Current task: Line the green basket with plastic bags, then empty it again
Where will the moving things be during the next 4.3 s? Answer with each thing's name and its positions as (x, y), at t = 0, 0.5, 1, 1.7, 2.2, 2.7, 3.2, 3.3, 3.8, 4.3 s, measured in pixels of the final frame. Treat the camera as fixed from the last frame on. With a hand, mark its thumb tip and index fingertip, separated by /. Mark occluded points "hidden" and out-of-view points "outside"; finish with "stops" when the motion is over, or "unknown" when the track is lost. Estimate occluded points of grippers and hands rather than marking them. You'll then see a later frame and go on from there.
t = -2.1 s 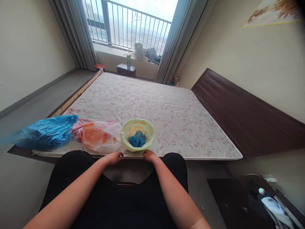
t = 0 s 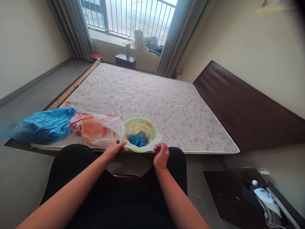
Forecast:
green plastic basket: (140, 135) (139, 134) (136, 138) (137, 140) (138, 143) (137, 138) (135, 144) (136, 143) (137, 145) (138, 134)
white plastic bag with blue contents: (140, 136) (139, 136) (137, 139) (139, 141) (141, 143) (138, 138) (140, 144) (139, 142) (140, 144) (135, 133)
left hand: (128, 141)/(126, 141) (125, 133)/(122, 135) (121, 134)/(117, 129) (122, 136)/(119, 130) (124, 137)/(122, 130) (124, 136)/(123, 129) (124, 137)/(120, 126) (124, 136)/(118, 124) (127, 138)/(124, 127) (123, 132)/(121, 129)
right hand: (162, 143)/(160, 147) (154, 135)/(153, 135) (152, 139)/(153, 138) (160, 132)/(163, 134) (152, 127)/(153, 128) (152, 122)/(150, 124) (141, 122)/(141, 119) (143, 118)/(140, 113) (136, 123)/(135, 118) (133, 117)/(131, 111)

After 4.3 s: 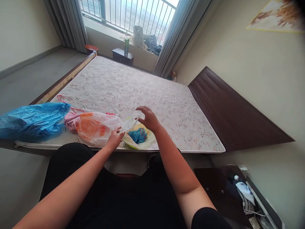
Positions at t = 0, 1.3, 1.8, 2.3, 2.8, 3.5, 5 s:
white plastic bag with blue contents: (137, 133) (147, 129) (149, 133) (147, 137) (149, 140) (143, 135) (149, 138)
left hand: (125, 132)/(122, 128) (118, 116)/(123, 117) (139, 125)/(138, 128) (145, 136)/(146, 130) (151, 136)/(148, 138) (131, 110)/(129, 115) (149, 131)/(149, 126)

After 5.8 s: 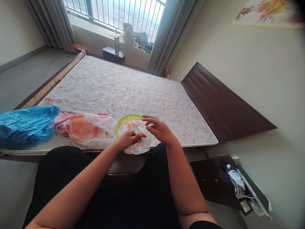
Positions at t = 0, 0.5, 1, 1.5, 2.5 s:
white plastic bag with blue contents: (136, 137) (137, 134) (135, 134) (131, 135) (131, 133)
left hand: (144, 135)/(143, 140) (138, 127)/(140, 129) (137, 128)/(137, 128) (131, 140)/(139, 140) (135, 138)/(143, 138)
right hand: (146, 129)/(140, 121) (146, 127)/(146, 131) (135, 136)/(135, 137) (140, 132)/(138, 128) (136, 127)/(135, 129)

